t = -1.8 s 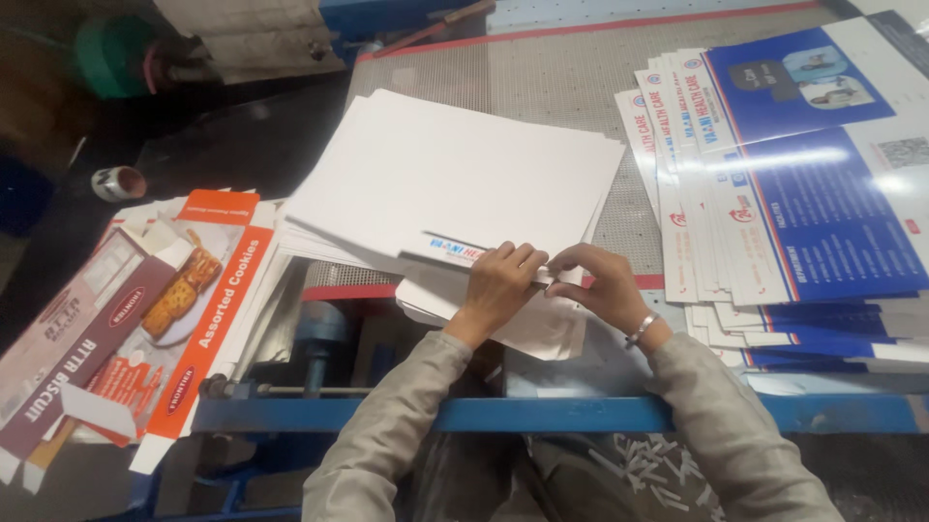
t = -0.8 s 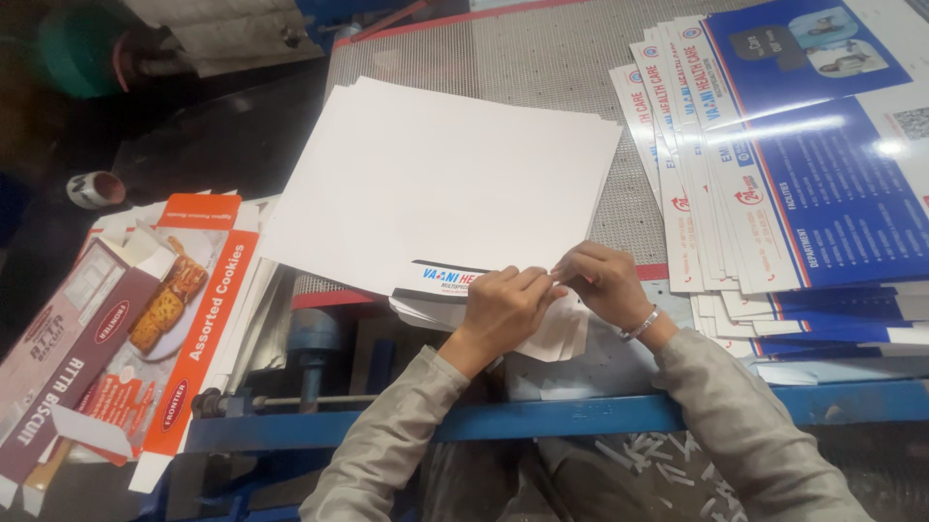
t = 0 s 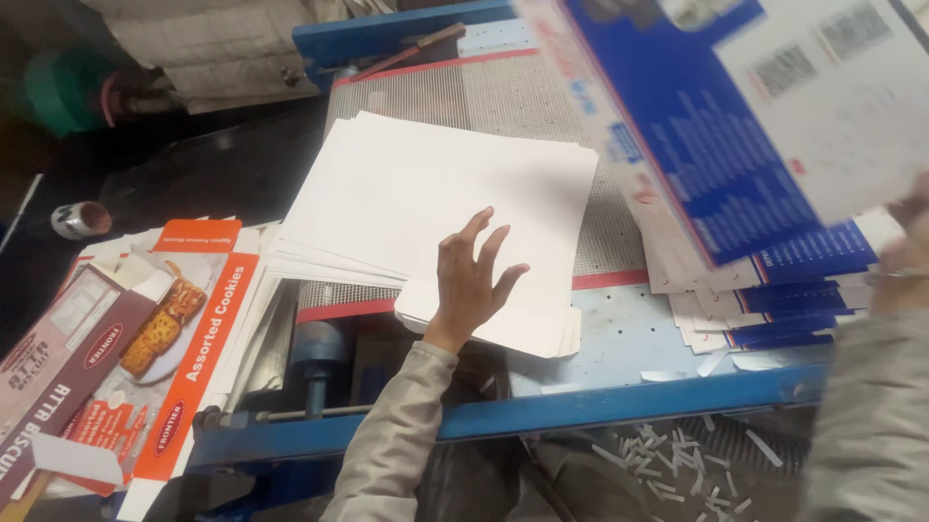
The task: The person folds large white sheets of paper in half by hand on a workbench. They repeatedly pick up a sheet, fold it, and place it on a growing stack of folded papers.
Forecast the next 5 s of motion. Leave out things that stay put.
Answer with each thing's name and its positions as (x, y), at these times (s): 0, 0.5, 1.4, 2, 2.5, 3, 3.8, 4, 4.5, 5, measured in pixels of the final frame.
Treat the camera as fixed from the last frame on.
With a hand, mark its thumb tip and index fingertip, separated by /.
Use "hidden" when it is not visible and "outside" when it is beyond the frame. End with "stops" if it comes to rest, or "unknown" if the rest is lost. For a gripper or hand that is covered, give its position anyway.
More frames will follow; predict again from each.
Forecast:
printed folder sheet with white back: (593, 199) (777, 158) stops
printed folder sheet with white back: (450, 215) (450, 215) (434, 205) (438, 192) (440, 188) (441, 191) (437, 204) (434, 203) (423, 205) (432, 195)
left hand: (527, 264)/(505, 228) (536, 338)/(531, 263) (537, 286)/(527, 275) (532, 280)/(528, 271) (534, 284)/(528, 277) (525, 278)/(525, 270) (539, 269)/(521, 270) (542, 270)/(527, 267) (537, 270)/(518, 271) (468, 251)/(444, 229)

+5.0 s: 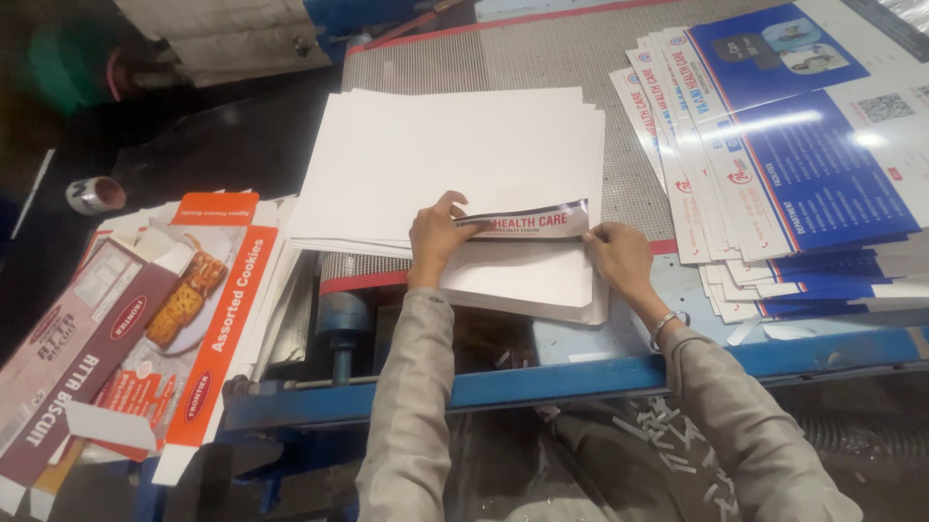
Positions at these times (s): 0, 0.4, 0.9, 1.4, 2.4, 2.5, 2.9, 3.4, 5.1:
printed folder sheet with white back: (453, 174) (443, 180) (448, 169) (447, 163) (465, 152) (463, 157) (473, 167) (471, 164) (517, 162)
left hand: (489, 231)/(464, 209) (478, 226)/(438, 196) (513, 229)/(502, 201) (511, 234)/(503, 202) (543, 216)/(542, 188) (540, 210)/(534, 181) (578, 264)/(568, 223) (566, 285)/(557, 228) (488, 248)/(500, 233)
right hand: (586, 237)/(592, 238) (584, 238)/(591, 240) (574, 231)/(576, 224) (507, 192)/(520, 153) (538, 216)/(542, 184) (558, 250)/(557, 212) (592, 263)/(575, 237) (592, 264)/(578, 241) (579, 263)/(583, 258)

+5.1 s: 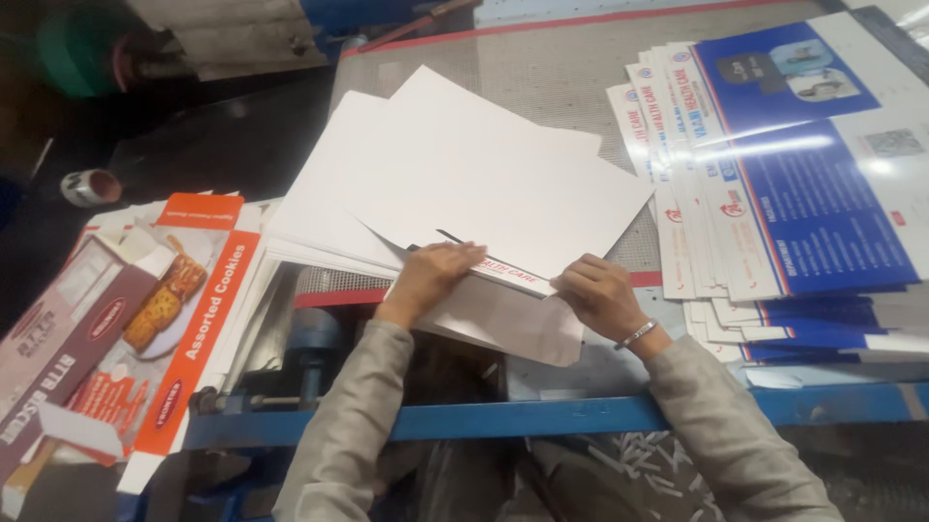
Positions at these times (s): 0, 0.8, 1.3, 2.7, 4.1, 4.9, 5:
printed folder sheet with white back: (496, 183) (791, 107) (840, 160) stops
printed folder sheet with white back: (348, 174) (348, 174) (348, 174) (442, 186) (442, 187) (428, 193) (426, 192)
left hand: (468, 267)/(481, 252) (450, 238)/(400, 190) (525, 356)/(527, 267) (527, 286)/(519, 286) (518, 287)/(517, 284) (535, 288)/(527, 287) (536, 288)/(526, 287)
right hand: (559, 292)/(562, 287) outside unknown

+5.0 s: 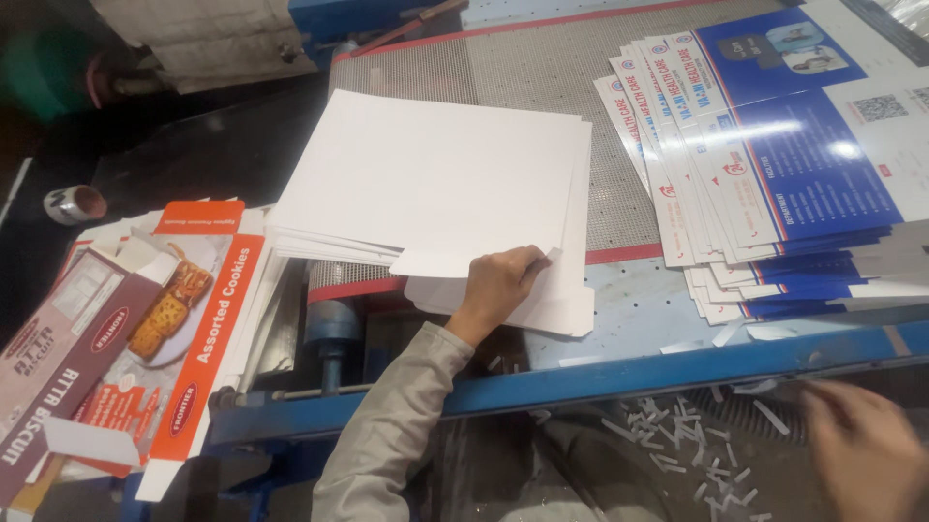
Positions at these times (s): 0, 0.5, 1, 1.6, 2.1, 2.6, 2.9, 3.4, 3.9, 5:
printed folder sheet with white back: (436, 180) (444, 187) (440, 204) (447, 206) (448, 203) (443, 201) (458, 188) (457, 178) (448, 166) (447, 197)
left hand: (549, 262)/(539, 263) (549, 256)/(541, 259) (480, 250)/(464, 236) (528, 259)/(532, 231) (522, 263)/(526, 232) (540, 231)/(532, 199) (532, 234)/(520, 200) (580, 245)/(553, 233) (562, 224)/(544, 235) (521, 208)/(517, 201)
right hand: (781, 399)/(788, 388) (557, 261)/(560, 250) (595, 248)/(599, 247) (597, 253)/(598, 252) (507, 247)/(511, 197) (547, 227)/(540, 196) (571, 286)/(563, 246) (560, 240)/(567, 236) stops

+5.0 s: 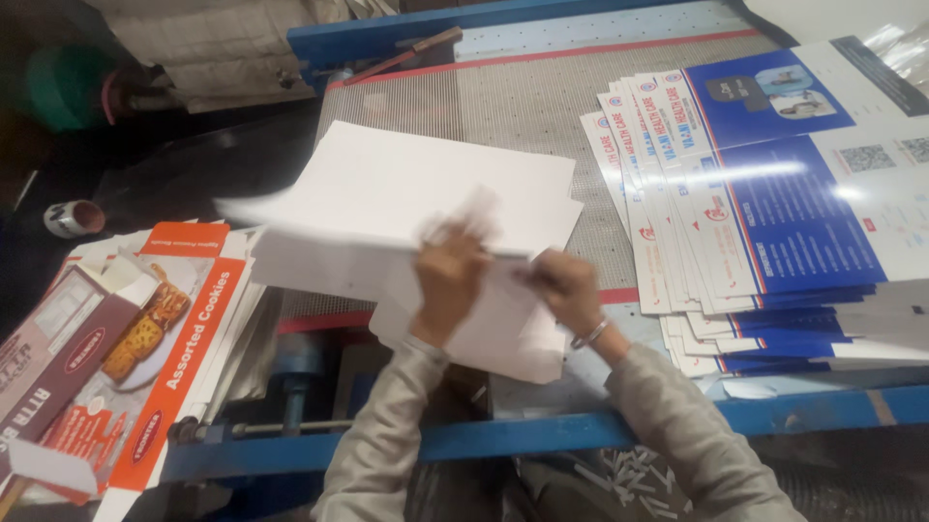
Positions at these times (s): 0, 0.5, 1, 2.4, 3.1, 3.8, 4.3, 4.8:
printed folder sheet with white back: (406, 238) (543, 234) (767, 227) stops
stack of white-backed folder sheets: (428, 226) (428, 226) (428, 226) (433, 244) (427, 141) (403, 153) (458, 382) (372, 199)
left hand: (488, 249)/(486, 241) (430, 270)/(391, 234) (493, 363)/(487, 279) (427, 308)/(407, 300) (449, 278)/(427, 264) (453, 292)/(425, 280) (455, 303)/(432, 304) (452, 295)/(434, 306)

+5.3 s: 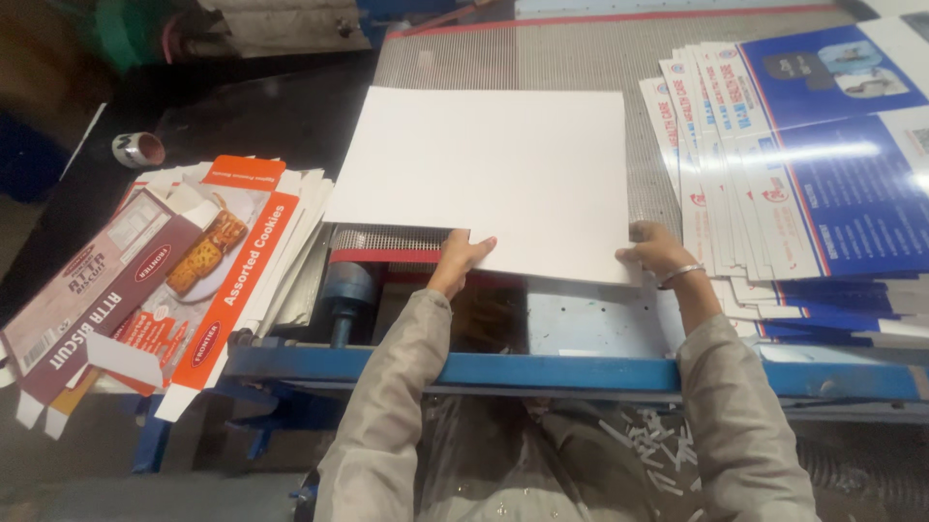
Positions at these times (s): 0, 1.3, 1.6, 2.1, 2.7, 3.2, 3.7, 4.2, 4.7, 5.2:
left hand: (492, 240)/(484, 236) (509, 287)/(509, 240) (517, 286)/(509, 242) (474, 243)/(485, 228) (524, 235)/(491, 220) (536, 229)/(511, 208) (494, 181)/(484, 171) (495, 186)/(487, 169) (500, 191)/(492, 170) (507, 190)/(489, 175)
right hand: (619, 253)/(624, 234) (590, 278)/(586, 253) (592, 278)/(588, 253) (592, 252)/(588, 246) (583, 230)/(588, 230) (577, 218)/(587, 215) (564, 211)/(557, 184) (508, 208)/(500, 168) (503, 202)/(492, 163) (616, 208)/(642, 187)

